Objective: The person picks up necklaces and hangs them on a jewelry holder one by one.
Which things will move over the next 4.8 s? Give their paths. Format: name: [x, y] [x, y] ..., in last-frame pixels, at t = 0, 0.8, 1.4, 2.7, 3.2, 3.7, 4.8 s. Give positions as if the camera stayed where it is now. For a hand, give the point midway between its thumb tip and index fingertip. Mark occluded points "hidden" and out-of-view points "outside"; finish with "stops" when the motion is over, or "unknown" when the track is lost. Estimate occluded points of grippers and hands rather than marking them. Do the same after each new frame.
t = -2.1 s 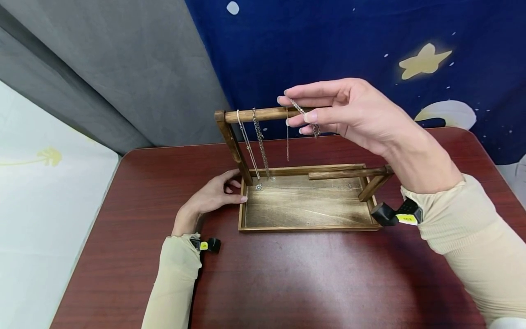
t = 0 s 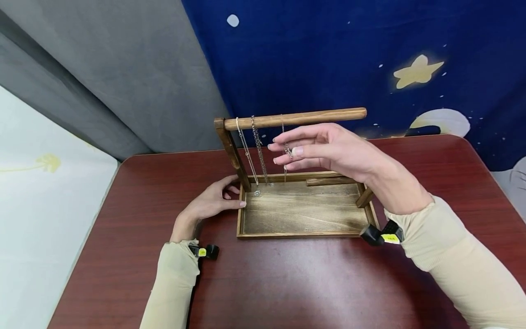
right hand: [279, 147] [284, 158] [296, 157] [326, 167] [334, 175] [335, 188] [333, 200]

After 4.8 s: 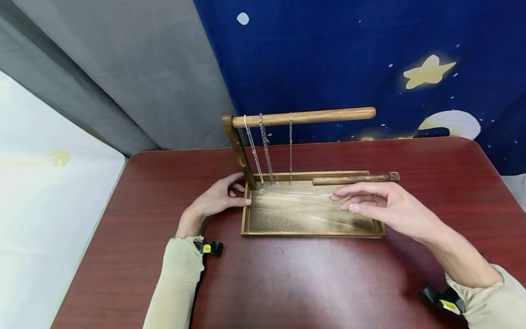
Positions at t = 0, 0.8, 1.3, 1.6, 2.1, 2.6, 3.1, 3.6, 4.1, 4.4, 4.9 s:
right hand: [339, 200] [331, 201] [326, 197] [323, 196] [321, 196] [322, 197] [323, 198] [320, 199] [322, 201] [317, 198] [312, 195]

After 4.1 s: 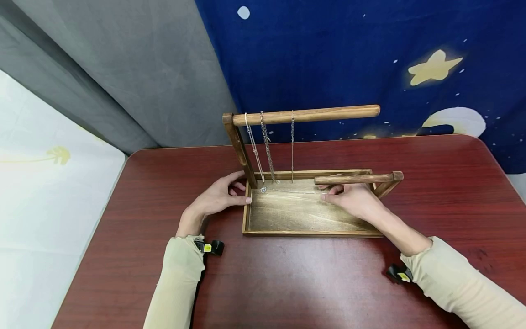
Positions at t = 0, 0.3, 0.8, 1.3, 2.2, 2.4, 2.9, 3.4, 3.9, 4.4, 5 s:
right hand: [323, 200] [319, 198] [314, 194] [314, 197] [314, 198] [315, 199] [315, 203] [316, 203] [323, 196] [320, 196] [316, 190]

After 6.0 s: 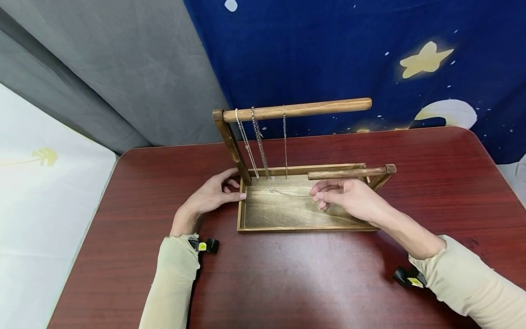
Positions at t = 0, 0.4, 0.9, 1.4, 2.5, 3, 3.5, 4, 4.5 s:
silver necklace with round pendant: [308, 196] [310, 199] [311, 203] [317, 210] [336, 204] [352, 202] [371, 199] [394, 194] [410, 183]
right hand: [310, 196] [309, 199] [310, 203] [315, 202] [336, 194] [356, 193] [379, 190] [408, 183] [426, 173]

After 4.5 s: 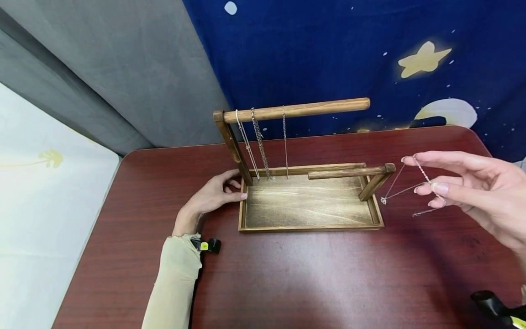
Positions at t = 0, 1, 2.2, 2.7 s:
silver necklace with round pendant: [408, 182] [420, 157] [384, 129] [372, 118]
right hand: [425, 171] [435, 142] [395, 113] [383, 98]

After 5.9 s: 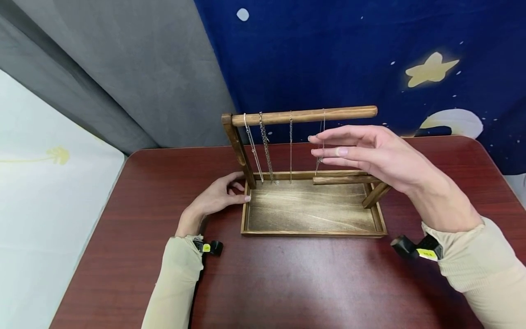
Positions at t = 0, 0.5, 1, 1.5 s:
right hand: [324, 145] [325, 153] [333, 151] [348, 150]

